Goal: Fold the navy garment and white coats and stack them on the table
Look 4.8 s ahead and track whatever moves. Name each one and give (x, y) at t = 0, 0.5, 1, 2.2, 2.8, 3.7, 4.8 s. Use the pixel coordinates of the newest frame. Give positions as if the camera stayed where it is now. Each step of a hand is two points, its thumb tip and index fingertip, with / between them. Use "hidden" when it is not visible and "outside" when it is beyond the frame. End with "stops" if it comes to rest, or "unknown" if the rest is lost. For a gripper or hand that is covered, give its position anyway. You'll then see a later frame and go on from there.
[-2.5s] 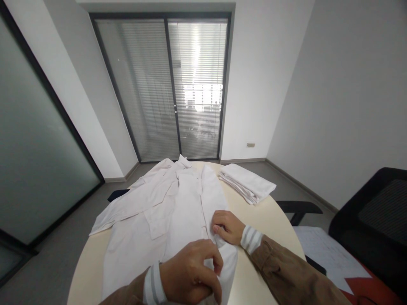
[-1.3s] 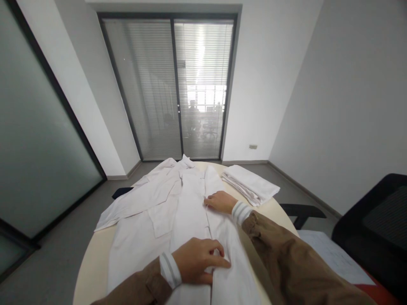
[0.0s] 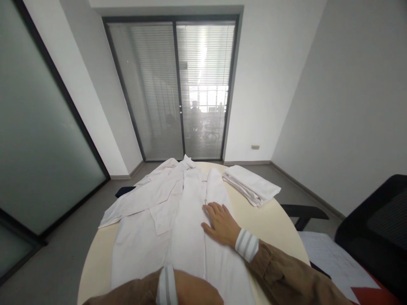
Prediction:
white coat: (203, 230) (203, 231) (204, 224) (201, 213) (201, 214) (203, 239) (203, 229)
right hand: (203, 226)/(203, 208) (203, 239)/(199, 215) (206, 202)/(202, 202) (213, 165)/(213, 164) (215, 169)/(219, 166) (223, 217)/(220, 209) (226, 185)/(224, 185)

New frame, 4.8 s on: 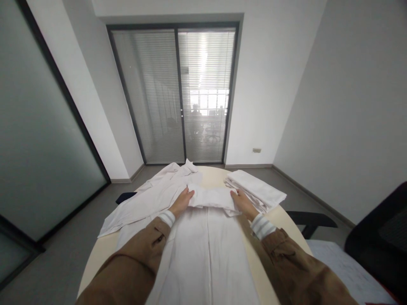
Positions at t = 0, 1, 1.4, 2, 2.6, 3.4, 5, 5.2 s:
white coat: (207, 239) (211, 261) (213, 254) (214, 246) stops
left hand: (196, 190)/(196, 188) (185, 265)/(195, 233) (194, 249)/(193, 224) (197, 251)/(200, 233) (190, 250)/(178, 215) (208, 268)/(216, 259) (185, 197)/(186, 197) (183, 195)/(186, 196)
right hand: (230, 192)/(228, 191) (247, 262)/(231, 248) (239, 248)/(230, 242) (241, 244)/(228, 231) (256, 279)/(234, 227) (247, 243)/(238, 232) unknown

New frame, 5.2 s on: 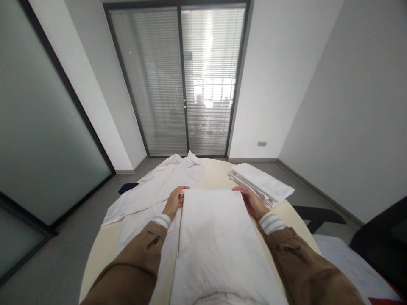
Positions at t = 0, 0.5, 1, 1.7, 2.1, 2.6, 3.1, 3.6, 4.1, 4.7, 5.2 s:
white coat: (218, 241) (216, 240) (217, 241) (215, 242) (214, 245) (215, 246) (217, 246) (219, 247) (215, 245) (215, 235) (215, 224)
left hand: (185, 188)/(189, 189) (192, 193)/(190, 190) (191, 191)/(191, 191) unknown
right hand: (239, 189)/(233, 189) (234, 191)/(230, 189) (234, 192)/(230, 190) (231, 193)/(230, 192) (227, 196)/(226, 191) (216, 216)/(213, 199) (220, 208)/(215, 200) (224, 205)/(224, 195) (235, 197)/(235, 194) (231, 202)/(227, 193) (233, 207)/(232, 189)

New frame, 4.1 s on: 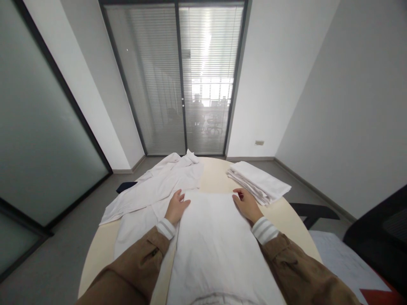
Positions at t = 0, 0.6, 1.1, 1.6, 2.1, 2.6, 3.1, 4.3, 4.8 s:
white coat: (215, 241) (214, 231) (215, 221) (216, 220) (216, 221) (219, 222) (219, 223) (216, 221) (213, 222)
left hand: (193, 200)/(183, 190) (189, 191)/(187, 185) (197, 203)/(194, 192) (193, 206)/(194, 192) (193, 206)/(194, 192) (194, 209)/(194, 201) (192, 208)/(193, 198) (209, 224)/(215, 207) (210, 230)/(212, 208)
right hand: (234, 195)/(234, 192) (230, 200)/(226, 191) (233, 204)/(231, 187) (236, 207)/(231, 187) (240, 214)/(233, 202) (240, 210)/(239, 201) (237, 207)/(236, 203) (238, 207)/(237, 212) (215, 232)/(208, 205)

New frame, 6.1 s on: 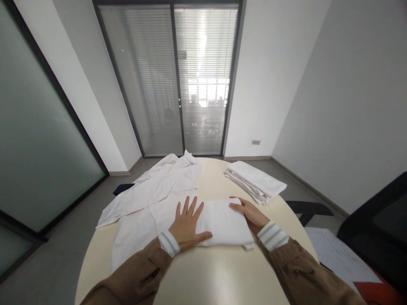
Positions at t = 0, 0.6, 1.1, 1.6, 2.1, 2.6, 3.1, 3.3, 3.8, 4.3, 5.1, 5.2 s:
white coat: (213, 222) (217, 209) (216, 211) (219, 211) (237, 176) (257, 162) (255, 171) stops
white coat: (150, 205) (150, 205) (150, 205) (150, 205) (150, 205) (150, 205) (150, 205) (150, 205) (150, 205) (152, 201) (166, 198) (167, 199)
left hand: (211, 234)/(203, 203) (195, 201)/(190, 196) (192, 198)/(190, 193) (192, 199)/(190, 193) (193, 202)/(189, 196) (195, 205)/(190, 197) (195, 205)/(191, 198) (195, 206)/(191, 198) (197, 208)/(195, 201) (180, 199)/(179, 189) (199, 220)/(207, 216) (199, 217)/(205, 211)
right hand: (230, 205)/(227, 199) (237, 199)/(236, 189) (235, 204)/(229, 200) (237, 202)/(232, 196) (253, 175)/(252, 169) (268, 169)/(269, 165) (273, 173)/(280, 169) (262, 165)/(266, 159) (245, 180)/(246, 171) (225, 195)/(222, 186) (213, 211)/(206, 193) (211, 213)/(202, 202)

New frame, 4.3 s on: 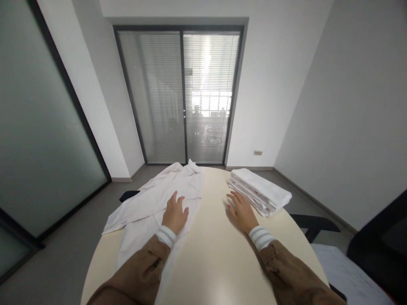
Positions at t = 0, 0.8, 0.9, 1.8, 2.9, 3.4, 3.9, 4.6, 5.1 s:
white coat: (158, 209) (172, 207) (173, 207) (174, 209) (174, 215) (180, 216) (193, 216) (204, 235) (204, 235)
left hand: (185, 208)/(184, 199) (205, 231)/(213, 226) (204, 227)/(211, 222) (163, 199)/(167, 197) (207, 226)/(213, 227) (165, 201)/(159, 195) (192, 205)/(193, 207) (206, 215)/(208, 212) (203, 211)/(206, 212)
right hand: (230, 206)/(227, 197) (218, 222)/(211, 203) (216, 224)/(207, 213) (215, 223)/(210, 222) (218, 218)/(212, 217) (232, 199)/(225, 196) unknown

